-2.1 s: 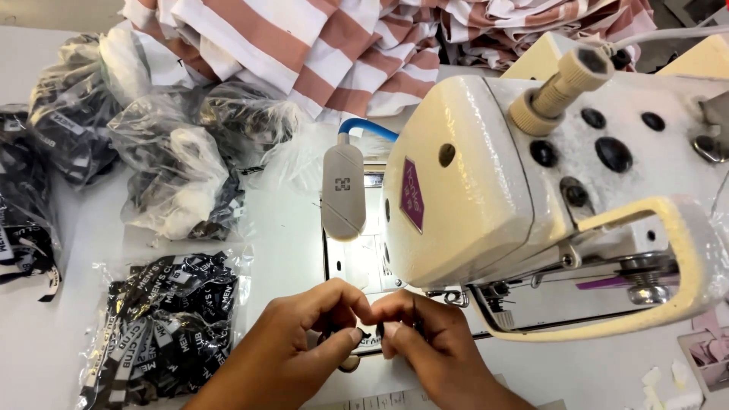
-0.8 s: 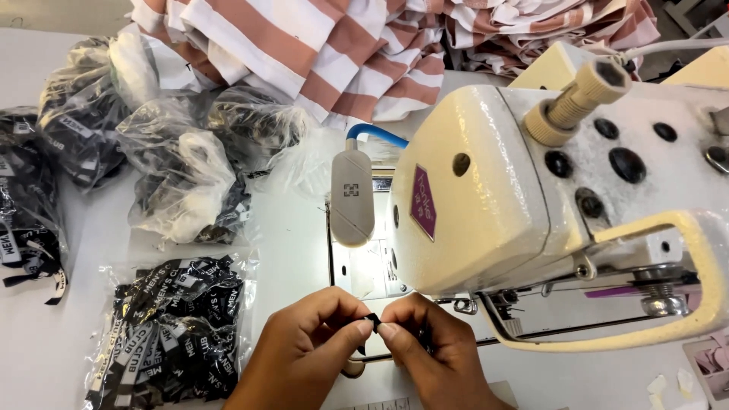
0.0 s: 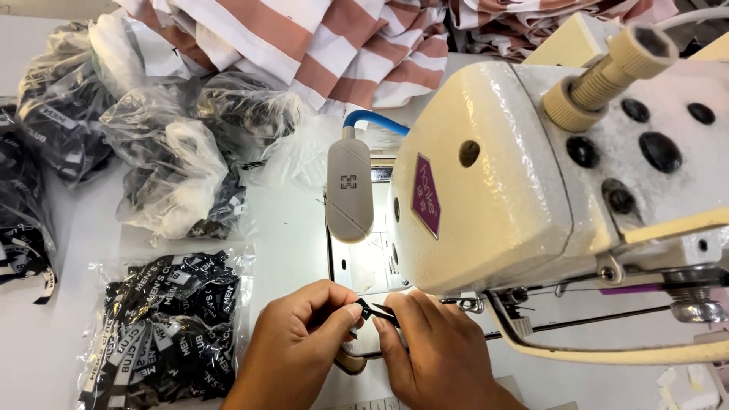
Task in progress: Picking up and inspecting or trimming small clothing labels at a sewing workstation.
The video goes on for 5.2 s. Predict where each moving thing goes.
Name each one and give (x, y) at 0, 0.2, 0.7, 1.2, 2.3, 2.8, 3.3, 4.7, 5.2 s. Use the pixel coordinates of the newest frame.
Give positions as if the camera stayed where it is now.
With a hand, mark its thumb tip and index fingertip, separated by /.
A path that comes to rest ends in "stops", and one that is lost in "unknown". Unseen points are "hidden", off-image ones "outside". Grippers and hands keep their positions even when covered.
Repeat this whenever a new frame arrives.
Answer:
black thread snips: (390, 317) (390, 317) (387, 317) (386, 318) (387, 318) (385, 315) (382, 314) (378, 319) (375, 321)
left hand: (357, 308)/(363, 321) (358, 308)/(365, 320) (360, 313)/(367, 325) (355, 309)/(361, 326) (356, 308)/(358, 322) (354, 312)/(358, 328) (354, 313)/(360, 330) (352, 314)/(356, 335) (353, 316)/(357, 337)

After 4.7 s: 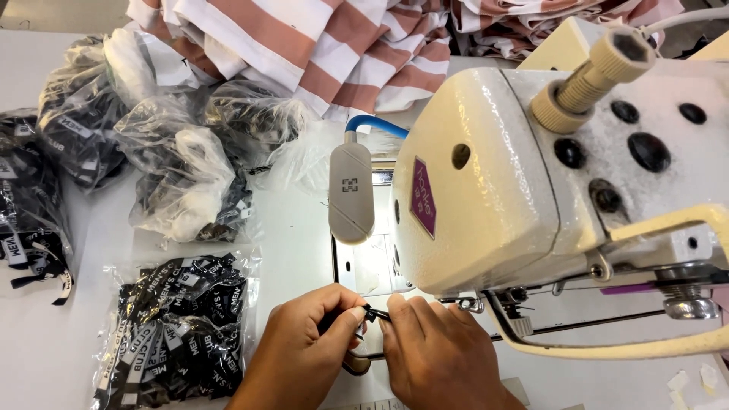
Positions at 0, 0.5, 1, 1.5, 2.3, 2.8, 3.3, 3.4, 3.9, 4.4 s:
black thread snips: (384, 315) (381, 317) (407, 317) (419, 330) (418, 313) (414, 315) (412, 380) (397, 371) (393, 360) (396, 360)
left hand: (358, 311)/(362, 331) (360, 313)/(364, 333) (366, 323)/(371, 298) (385, 324)/(363, 322) (364, 320)/(361, 329) (364, 320)/(369, 320) (349, 315)/(354, 311) (350, 317)/(355, 312) (352, 320)/(356, 311) (356, 324)/(358, 318)
right hand: (383, 321)/(394, 300) (383, 323)/(393, 303) (378, 311)/(389, 326) (394, 313)/(389, 322) (382, 308)/(385, 324) (380, 312)/(385, 328) (393, 344)/(380, 374) (379, 338)/(372, 380) (378, 328)/(370, 371) (375, 329)/(375, 371)

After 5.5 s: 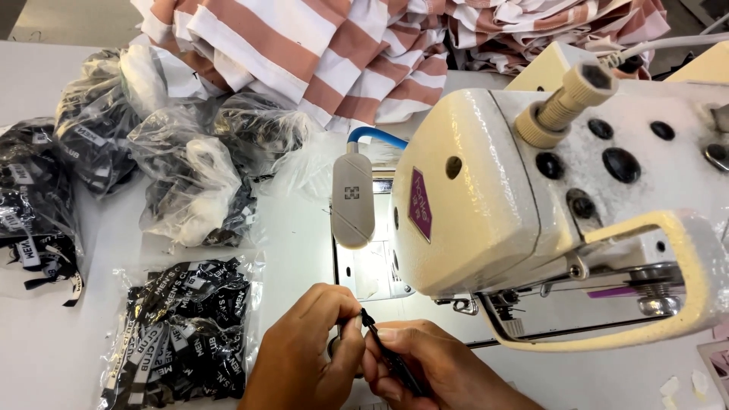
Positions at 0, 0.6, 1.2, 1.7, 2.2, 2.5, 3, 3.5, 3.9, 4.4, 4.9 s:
small black clothing label: (366, 318) (365, 311) outside (390, 371) (367, 319) (365, 316) (372, 320) (372, 324) (368, 323) (368, 319) (373, 323)
black thread snips: (394, 362) (413, 339) outside (444, 368) (414, 311) (418, 311) (416, 331) (414, 345) (422, 329) (412, 336) (416, 330)
left hand: (353, 326)/(356, 322) (352, 311)/(354, 323) outside/(412, 406) (390, 366)/(384, 364) (363, 319)/(367, 313) (357, 326)/(350, 322) (370, 330)/(364, 318) (361, 330)/(361, 332) (361, 323)/(374, 293) (362, 316)/(367, 323) (361, 318)/(367, 325)
right hand: (378, 333)/(370, 379) (372, 340)/(375, 338) outside (402, 363)/(410, 358) (378, 319)/(382, 330) (381, 316)/(379, 322) (378, 330)/(374, 333) (377, 333)/(376, 338) (384, 333)/(381, 340) (370, 326)/(374, 329) (386, 318)/(385, 334)

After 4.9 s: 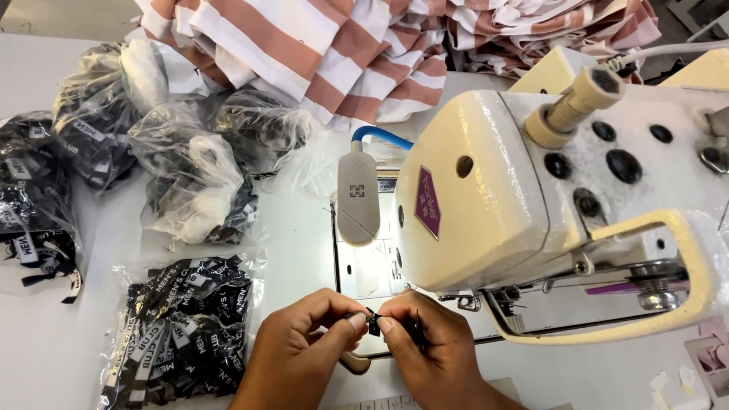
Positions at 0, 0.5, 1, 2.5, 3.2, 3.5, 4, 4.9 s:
black thread snips: (416, 330) (412, 337) (393, 319) (381, 317) (380, 321) (382, 323) (412, 329) (388, 320)
left hand: (360, 319)/(366, 326) (363, 319)/(368, 328) (358, 317)/(363, 324) (357, 317)/(365, 322) (362, 320)/(367, 330) (363, 323)/(369, 330) (362, 332)/(367, 311) (356, 318)/(360, 328)
right hand: (386, 318)/(384, 334) (383, 321)/(380, 332) (382, 321)/(390, 320) (383, 324)/(392, 320) (384, 327)/(397, 329) (385, 328)/(400, 337) (382, 321)/(388, 337) (385, 327)/(391, 326)

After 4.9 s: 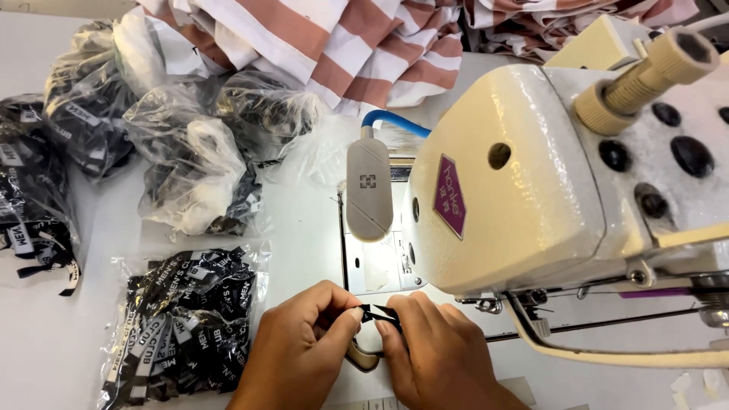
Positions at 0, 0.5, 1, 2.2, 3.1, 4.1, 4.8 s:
small black clothing label: (364, 312) (366, 313) (368, 316) (373, 337) (369, 316) (365, 317) (364, 324)
black thread snips: (388, 317) (390, 319) (382, 320) (412, 335) (392, 323) (380, 323) (402, 332)
left hand: (354, 314)/(359, 324) (356, 316)/(362, 324) (358, 320)/(362, 332) (360, 342)/(363, 340) (357, 321)/(359, 332) (355, 321)/(358, 334) (349, 329)/(363, 332)
right hand: (385, 324)/(392, 322) (385, 324)/(394, 319) (383, 327)/(392, 317) (383, 328)/(388, 343) (388, 330)/(391, 322) (381, 331)/(391, 315) (374, 329)/(380, 336)

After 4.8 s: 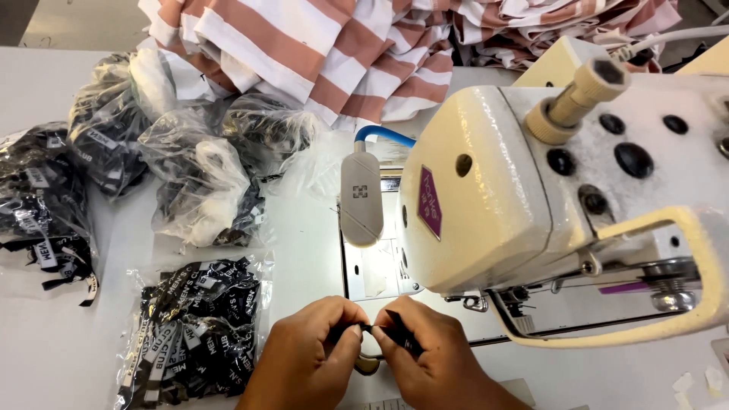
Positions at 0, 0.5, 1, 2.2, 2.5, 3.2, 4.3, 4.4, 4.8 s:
small black clothing label: (366, 327) (373, 335) (368, 325) (367, 328) (368, 332) (374, 342) (371, 330) stops
black thread snips: (402, 334) (407, 322) (397, 327) (377, 331) (377, 333) (409, 333) (391, 334) stops
left hand: (351, 331)/(365, 334) (365, 338)/(370, 347) (357, 329)/(362, 342) (357, 333)/(360, 346) (358, 338)/(361, 349) (359, 348)/(365, 355) (362, 333)/(361, 347) stops
right hand: (375, 330)/(382, 338) (382, 329)/(393, 345) (383, 331)/(388, 330) (379, 338)/(394, 333) (381, 339)/(397, 348) (379, 335)/(390, 351) (390, 337)/(399, 336) stops

